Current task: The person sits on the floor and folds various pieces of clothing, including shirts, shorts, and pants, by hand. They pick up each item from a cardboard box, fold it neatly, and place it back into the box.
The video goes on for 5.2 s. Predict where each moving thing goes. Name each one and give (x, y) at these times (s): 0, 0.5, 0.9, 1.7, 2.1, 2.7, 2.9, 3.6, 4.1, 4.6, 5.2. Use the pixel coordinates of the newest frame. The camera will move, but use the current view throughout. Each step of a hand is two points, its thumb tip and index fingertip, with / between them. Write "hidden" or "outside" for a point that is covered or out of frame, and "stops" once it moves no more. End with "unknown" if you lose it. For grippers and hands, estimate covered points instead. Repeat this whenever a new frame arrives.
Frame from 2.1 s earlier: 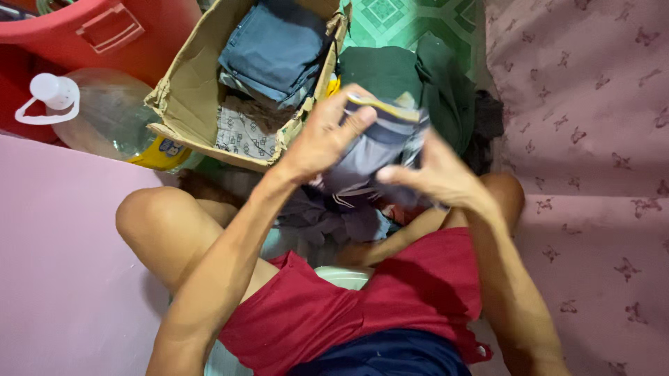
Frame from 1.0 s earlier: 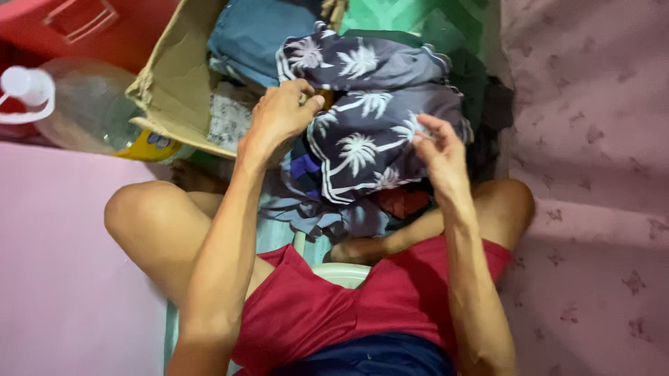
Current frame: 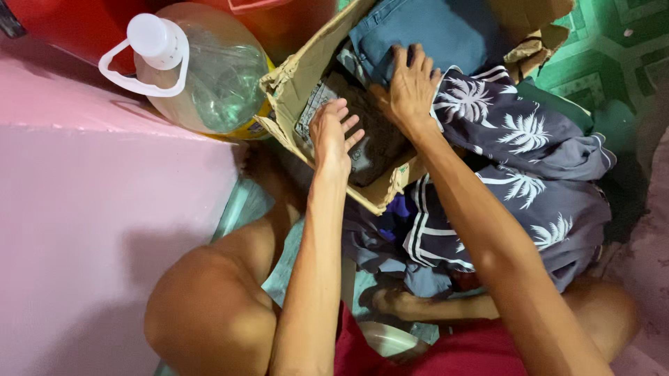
blue jeans: (431, 33) (431, 33) (435, 28) (493, 132) (606, 224) (541, 169) (547, 168) (640, 235) (584, 226) stops
light grey shorts with square pattern: (350, 125) (350, 125) (350, 125) (350, 125) (350, 125) (350, 125) (350, 125) (350, 125) (350, 125) (350, 125) (336, 121)
left hand: (334, 103)/(340, 99) (346, 108)/(354, 108) (370, 112)/(383, 116) (411, 118)/(428, 114) (546, 227)/(541, 221) (463, 166)/(449, 144) (512, 157)/(502, 133) (653, 252)/(648, 247) (510, 217)/(509, 223) (333, 128)/(332, 121) (337, 142)/(333, 137)
right hand: (379, 88)/(395, 49) (401, 81)/(419, 50) (412, 90)/(423, 62) (569, 172)/(559, 170) outside/(662, 243) (547, 222)/(575, 211) (608, 239)/(607, 229) (610, 291)/(623, 285) (601, 259)/(600, 255) (422, 137)/(412, 128) (355, 111)/(358, 98)

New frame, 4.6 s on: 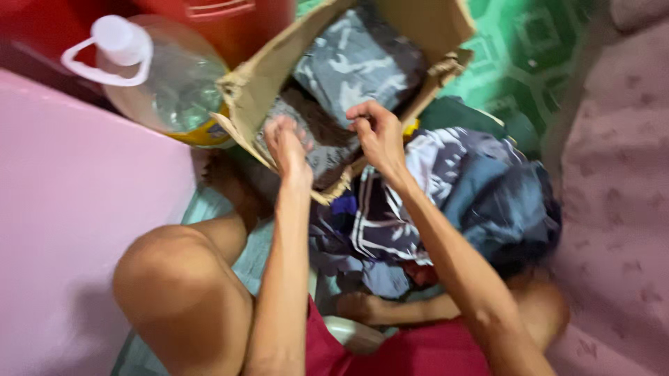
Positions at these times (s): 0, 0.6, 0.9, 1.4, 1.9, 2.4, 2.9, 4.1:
light grey shorts with square pattern: (311, 141) (298, 128) (301, 138) (334, 79) (441, 187) (498, 210) (551, 217) (466, 214)
left hand: (288, 123)/(287, 119) (292, 137)/(290, 134) (288, 140)/(291, 138) (288, 131)/(307, 130) (454, 160)/(472, 167) (496, 210)/(496, 217) (488, 175)/(480, 185) (354, 225)/(350, 209)
right hand: (361, 123)/(352, 117) (313, 118)/(314, 106) (321, 130)/(323, 123) (350, 106)/(355, 92) (484, 317)/(492, 224) (528, 283)/(533, 277) outside (387, 137)/(377, 134)

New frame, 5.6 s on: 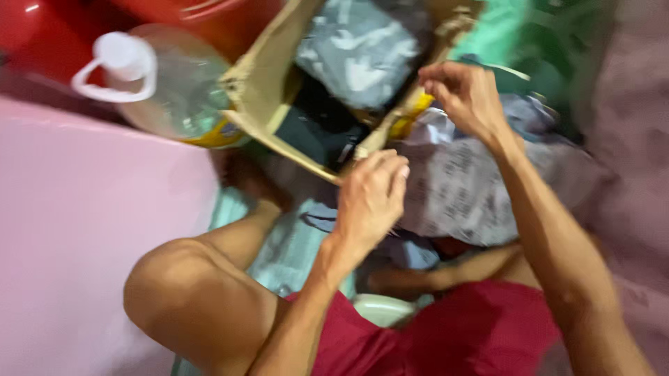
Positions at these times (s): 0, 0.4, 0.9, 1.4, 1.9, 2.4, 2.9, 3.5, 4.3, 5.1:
light grey shorts with square pattern: (481, 190) (481, 190) (481, 190) (497, 193) (484, 182) (478, 189) (458, 184) (450, 191) (464, 193) (546, 166)
left hand: (405, 170)/(405, 163) (457, 207)/(454, 200) (473, 227)/(474, 217) (454, 245)/(488, 223) (478, 181)/(487, 186) (487, 189)/(488, 173) (440, 182)/(440, 180) (431, 185)/(413, 198) (434, 226)/(429, 238) (472, 165)/(488, 157)
right hand: (434, 84)/(427, 75) (557, 228)/(551, 215) (525, 228)/(519, 225) (572, 243)/(560, 227) (510, 247)/(528, 219) (499, 238)/(548, 222) (483, 253)/(523, 217) (496, 207)/(506, 195) (503, 213)/(523, 195) outside/(649, 174)

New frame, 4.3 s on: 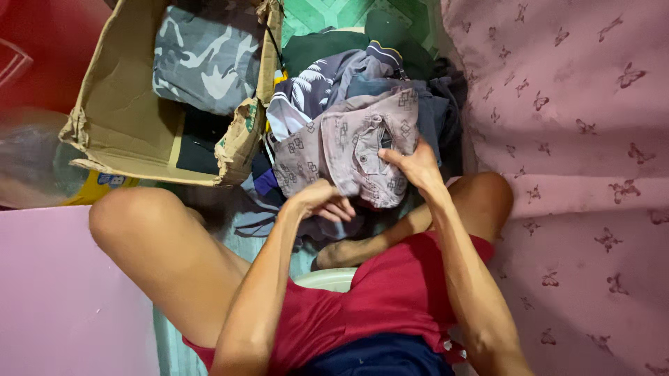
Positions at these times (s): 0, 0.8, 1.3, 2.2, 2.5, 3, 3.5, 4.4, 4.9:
light grey shorts with square pattern: (350, 148) (377, 94) (355, 112) (354, 115) (332, 108) (369, 109) (388, 114) (379, 115) (328, 119)
left hand: (347, 190)/(352, 202) (301, 124)/(334, 109) (290, 134)/(292, 130) (289, 126)/(288, 117) (277, 103)/(275, 93) (378, 132)/(379, 121) (379, 155)/(379, 128) (368, 167)/(377, 135) (283, 116)/(312, 107)
right hand: (382, 150)/(401, 126) (462, 66)/(459, 58) (377, 122)/(399, 82) (352, 140)/(367, 108) (336, 142)/(350, 108) (388, 125)/(377, 122) (420, 118)/(422, 120) (393, 136)/(401, 127) (326, 156)/(344, 118)

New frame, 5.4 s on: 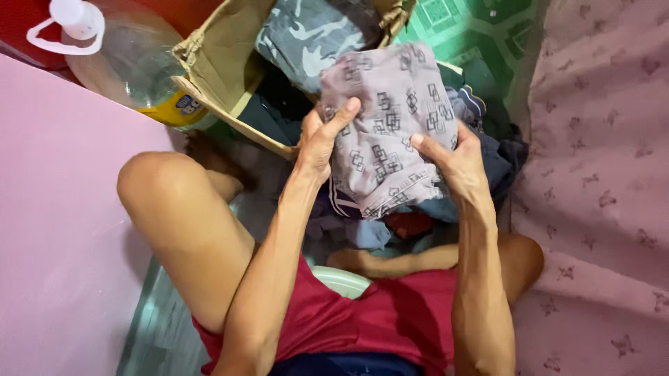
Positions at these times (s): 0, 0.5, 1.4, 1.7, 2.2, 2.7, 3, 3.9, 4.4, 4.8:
light grey shorts with square pattern: (389, 127) (381, 138) (391, 170) (391, 158) (386, 153) (392, 184) (367, 185) (241, 72) (264, 102) (260, 102)
left hand: (348, 105)/(350, 95) (308, 103)/(352, 92) (380, 139)/(378, 137) (370, 123)/(374, 118) (350, 106)/(364, 97) (361, 127)/(370, 121) (336, 114)/(351, 122) (225, 86)/(200, 72) (239, 115)/(233, 108) (250, 112)/(251, 107)
right hand: (419, 139)/(422, 125) (444, 147)/(442, 110) (470, 147)/(467, 121) (478, 149)/(471, 147) (463, 169)/(462, 151) (486, 160)/(449, 126) (424, 181)/(410, 158) (277, 89)/(296, 63) (288, 120)/(299, 106) (294, 121)/(304, 114)

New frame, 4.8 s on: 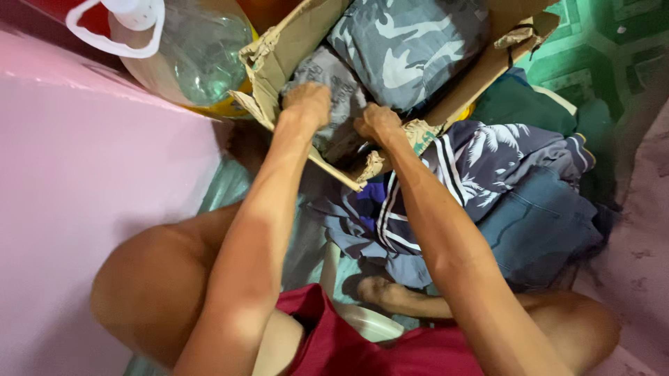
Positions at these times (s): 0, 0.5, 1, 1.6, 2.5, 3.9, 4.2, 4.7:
blue jeans: (538, 228) (538, 228) (538, 228) (538, 228) (518, 233) (481, 186) (489, 178) (474, 178)
light grey shorts with square pattern: (329, 96) (330, 102) (340, 118) (364, 140) stops
left hand: (318, 111)/(319, 103) (308, 123)/(319, 96) (308, 123)/(311, 112) (402, 70)/(397, 68) (528, 310)/(523, 300) (437, 153)/(435, 142) (439, 151)/(442, 136) (416, 180)/(419, 159)
right hand: (359, 120)/(372, 113) (343, 139)/(344, 130) (354, 157)/(359, 148) (396, 113)/(394, 106) (488, 280)/(506, 276) (457, 262)/(452, 250) (508, 257)/(498, 234) (516, 222)/(508, 208)

